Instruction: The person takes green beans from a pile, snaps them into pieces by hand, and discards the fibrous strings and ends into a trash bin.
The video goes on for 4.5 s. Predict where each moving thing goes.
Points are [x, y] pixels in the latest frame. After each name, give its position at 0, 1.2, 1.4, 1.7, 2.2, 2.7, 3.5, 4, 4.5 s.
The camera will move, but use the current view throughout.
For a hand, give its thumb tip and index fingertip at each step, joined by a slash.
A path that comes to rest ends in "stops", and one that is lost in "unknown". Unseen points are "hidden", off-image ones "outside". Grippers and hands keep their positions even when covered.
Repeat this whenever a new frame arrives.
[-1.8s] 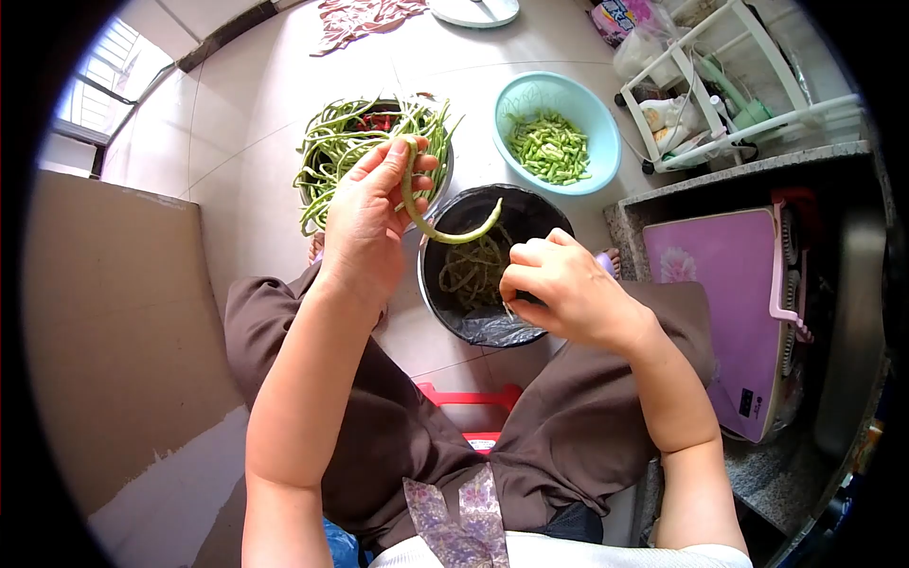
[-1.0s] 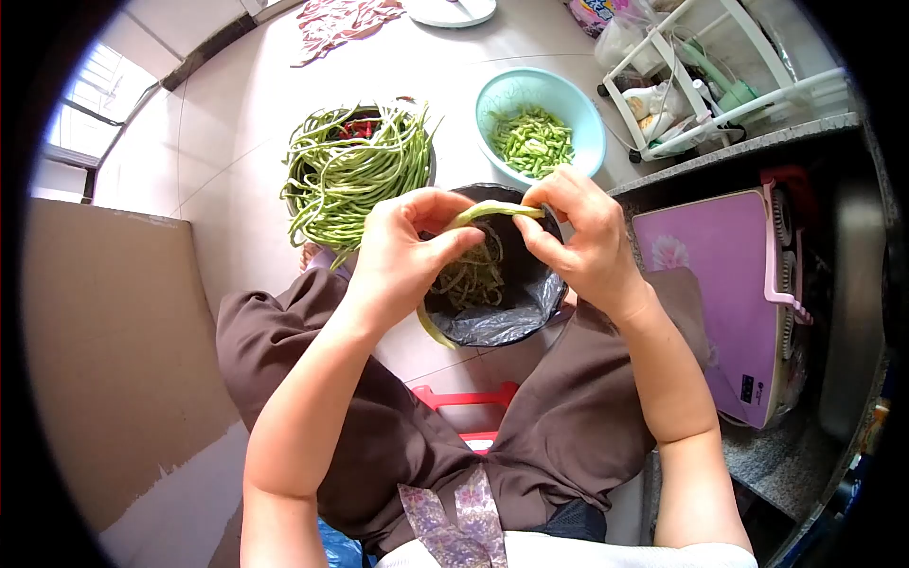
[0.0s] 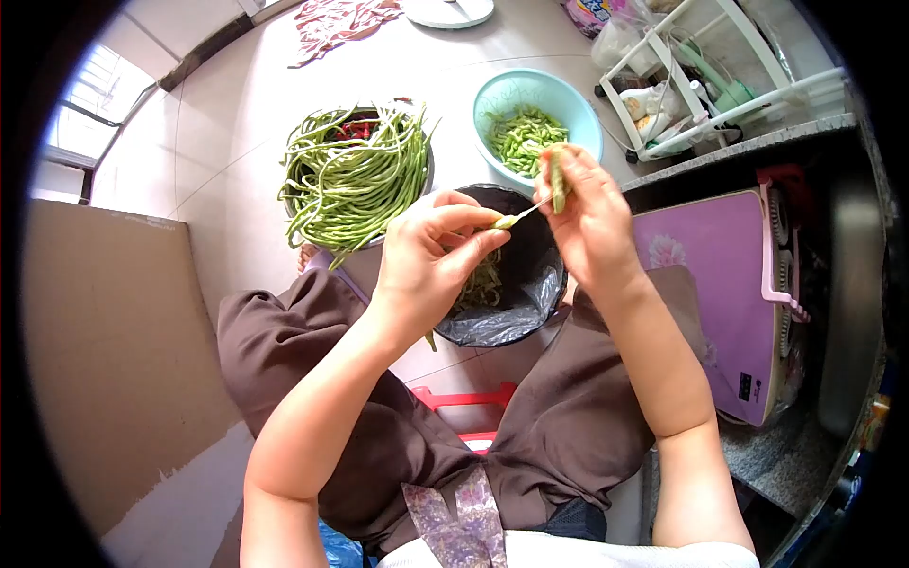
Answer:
long green bean: [494, 227] [465, 253] [461, 249] [469, 255] [470, 291] [496, 240] [509, 231] [490, 264] [493, 286]
handful of snapped bean pieces: [557, 185] [536, 261] [525, 291] [529, 280] [535, 261] [542, 242] [551, 226] [565, 214] [541, 254]
left hand: [498, 237]/[500, 220] [433, 178]/[446, 179] [419, 170]/[434, 169] [440, 177]/[458, 181] [496, 231]/[506, 237] [481, 249]/[488, 230] [508, 249]/[501, 234] [498, 228]/[500, 224] [489, 225]/[499, 223]
right hand: [562, 157]/[542, 160] [506, 282]/[511, 272] [508, 309]/[511, 298] [525, 282]/[525, 274] [507, 273]/[511, 257] [526, 249]/[535, 239] [533, 210]/[522, 217] [543, 205]/[527, 195] [512, 234]/[520, 229]

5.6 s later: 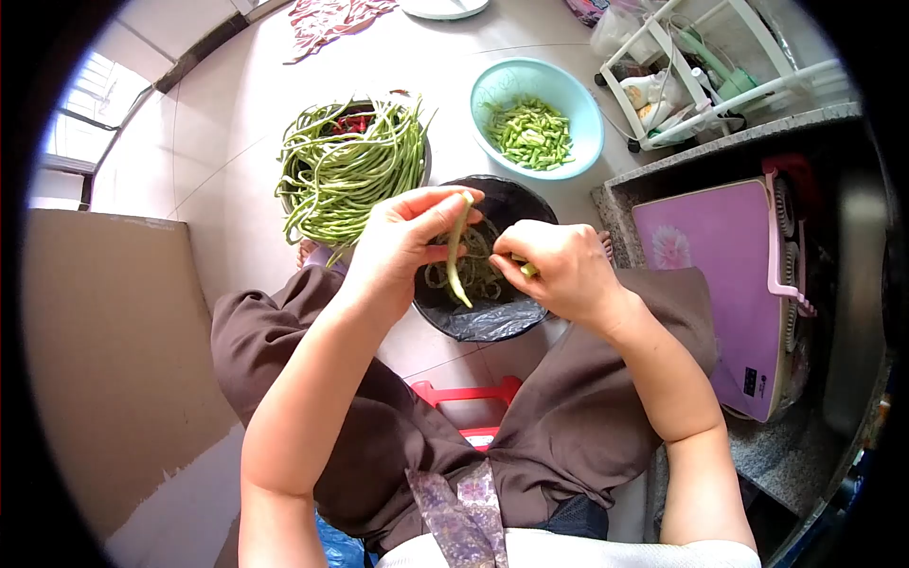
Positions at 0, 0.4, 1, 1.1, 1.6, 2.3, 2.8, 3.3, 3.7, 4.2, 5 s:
long green bean: [453, 253] [461, 278] [475, 264] [474, 264] [491, 216] [496, 227] [485, 249] [470, 236] [434, 190] [465, 202] [478, 229]
handful of snapped bean pieces: [524, 266] hidden hidden hidden [549, 210] [571, 186] [543, 221] [540, 220] [508, 266] [535, 227] [540, 222]
left hand: [462, 197]/[476, 198] [483, 229]/[496, 234] [466, 274]/[461, 264] [461, 271]/[460, 260] [494, 232]/[489, 217] [495, 236]/[495, 226] [491, 219]/[502, 215] [464, 200]/[474, 198] [409, 165]/[421, 163] [435, 182]/[445, 180] [488, 231]/[490, 218]
right hand: [507, 260]/[501, 249] [493, 269]/[492, 260] [497, 263]/[502, 260] [499, 262]/[504, 262] [511, 207]/[503, 210] [544, 181]/[536, 173] [528, 187]/[508, 190] [496, 222]/[502, 222] [483, 292]/[486, 283] [496, 229]/[488, 227] [509, 226]/[515, 229]

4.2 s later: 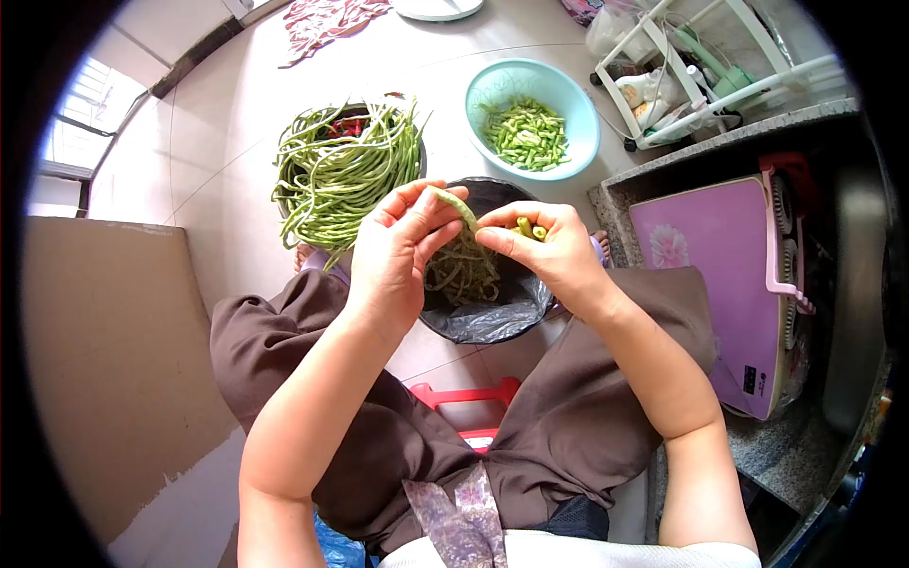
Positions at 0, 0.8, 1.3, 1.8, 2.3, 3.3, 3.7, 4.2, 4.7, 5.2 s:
long green bean: [459, 206] [472, 233] [435, 202] [432, 203] [467, 221] [464, 232] [441, 216] [435, 216] [445, 225] [483, 216]
handful of snapped bean pieces: [530, 230] [535, 225] [534, 227] [520, 252] [519, 232] [575, 195] [502, 252] [509, 246] stops
left hand: [428, 187]/[439, 184] [482, 235]/[484, 221] [419, 176]/[428, 168] [421, 181]/[425, 171] [467, 206]/[470, 193] [465, 210]/[474, 206] [439, 187]/[450, 187] [430, 190]/[439, 187] [436, 200]/[446, 195] [446, 212]/[448, 200]
right hand: [490, 233]/[483, 231] [504, 230]/[510, 232] [493, 236]/[498, 242] [491, 275]/[488, 266] [480, 240]/[480, 234] [533, 185]/[536, 185] [484, 258]/[493, 250] [499, 274]/[499, 275] [490, 250]/[489, 249] [488, 219]/[490, 231]

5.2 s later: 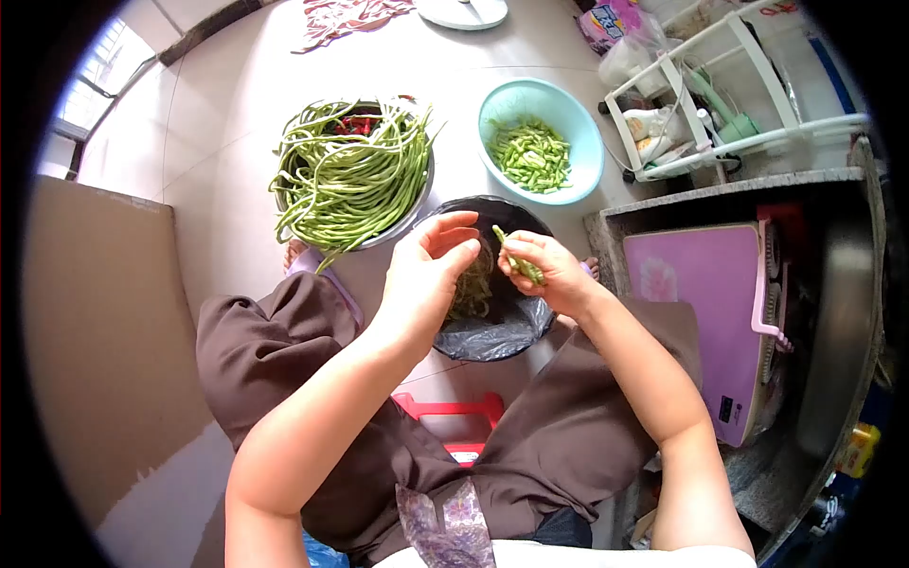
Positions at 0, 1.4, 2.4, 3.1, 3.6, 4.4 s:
long green bean: hidden hidden hidden [387, 132] [412, 217] [577, 248]
left hand: [479, 234]/[477, 221] [493, 263]/[487, 260] [478, 306]/[475, 299] [437, 233]/[426, 225] [382, 160]/[412, 150] [554, 272]/[564, 252]
right hand: [509, 243]/[509, 255] [499, 268]/[515, 263] [479, 146]/[481, 153] [392, 136]/[396, 127] [484, 323]/[478, 291] [568, 268]/[558, 249]

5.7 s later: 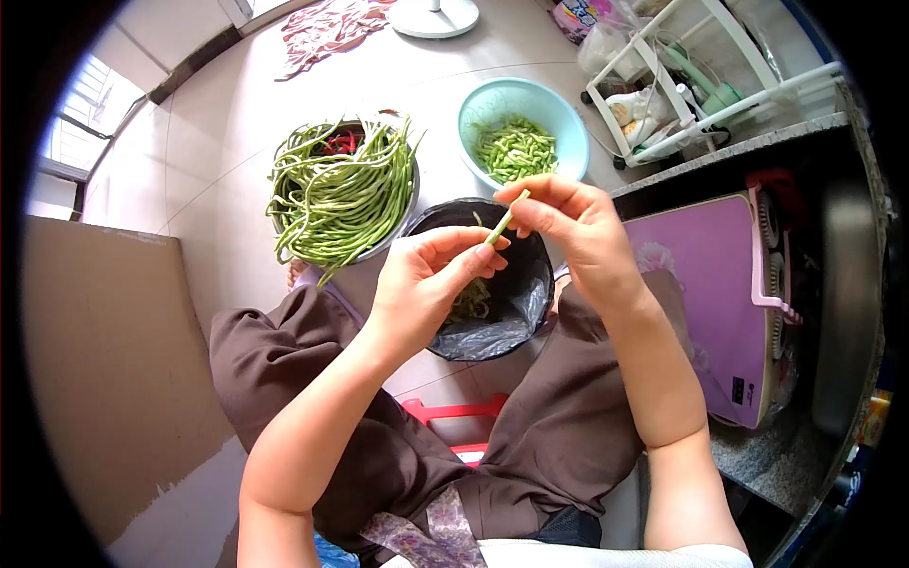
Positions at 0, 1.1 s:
long green bean: [498, 230] [472, 246]
left hand: [491, 250]/[502, 240] [430, 195]/[452, 191]
right hand: [526, 200]/[511, 196] [472, 246]/[461, 262]

